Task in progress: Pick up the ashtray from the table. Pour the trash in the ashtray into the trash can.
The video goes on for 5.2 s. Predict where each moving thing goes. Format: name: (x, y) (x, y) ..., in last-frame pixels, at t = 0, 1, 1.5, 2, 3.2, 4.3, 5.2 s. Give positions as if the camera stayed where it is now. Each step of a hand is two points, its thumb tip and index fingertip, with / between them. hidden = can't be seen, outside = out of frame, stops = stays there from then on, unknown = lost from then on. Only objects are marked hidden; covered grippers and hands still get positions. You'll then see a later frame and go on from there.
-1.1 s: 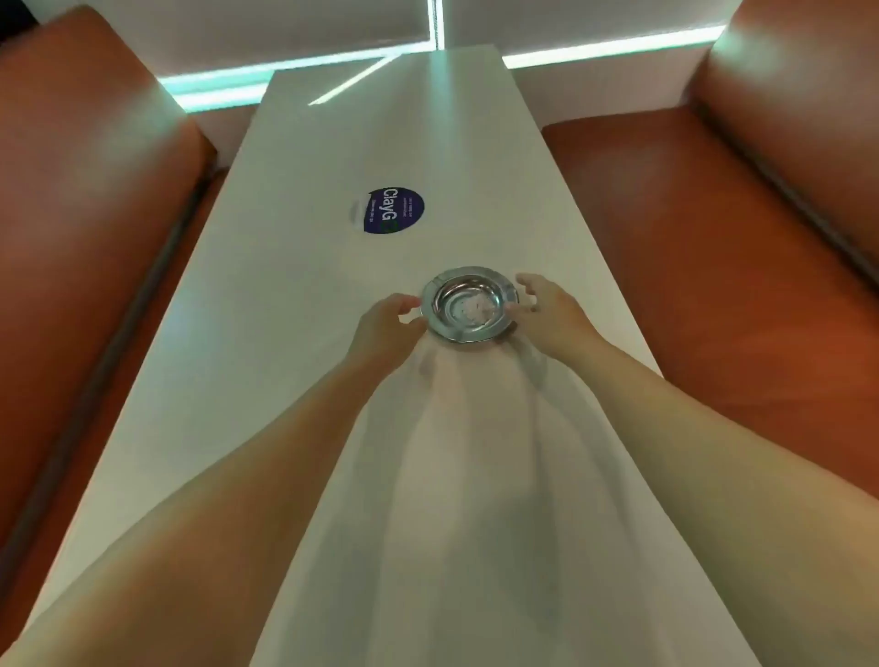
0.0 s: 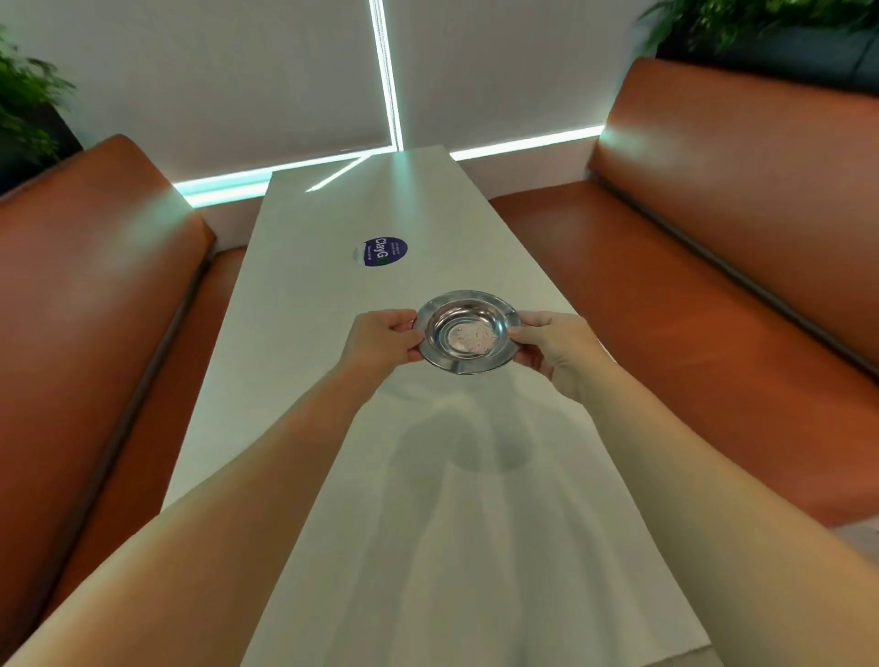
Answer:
round metal ashtray: (467, 331) outside outside (762, 610) (646, 557) (652, 579) (668, 540)
white trash can lid: hidden (670, 547) (670, 547) (684, 533) (643, 503) stops
clump of white scraps: (471, 337) outside outside (772, 614) (645, 552) hidden hidden
left hand: (421, 336)/(419, 317) outside/(839, 517) (874, 614)/(839, 578) (689, 559)/(661, 534) (627, 521)/(630, 508) (628, 520)/(622, 505) (620, 512)/(597, 501)
right hand: (505, 336)/(499, 323) outside outside (793, 620)/(792, 609) (655, 555)/(658, 553) (672, 576)/(650, 568) (685, 532)/(687, 533)

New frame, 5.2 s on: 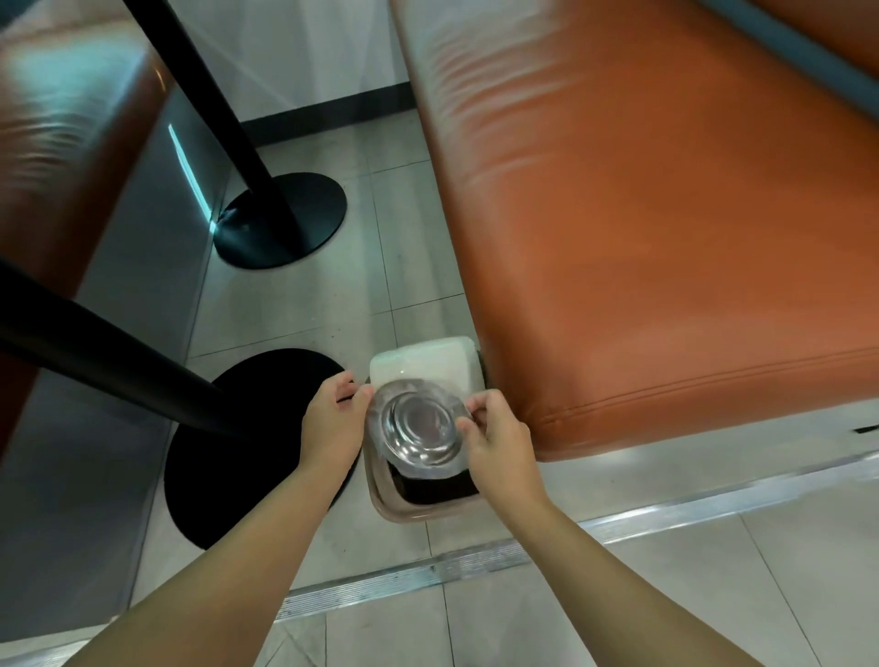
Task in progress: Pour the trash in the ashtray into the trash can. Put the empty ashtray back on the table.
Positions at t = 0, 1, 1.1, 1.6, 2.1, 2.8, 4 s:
round metal ashtray: (420, 428) hidden hidden hidden hidden outside outside

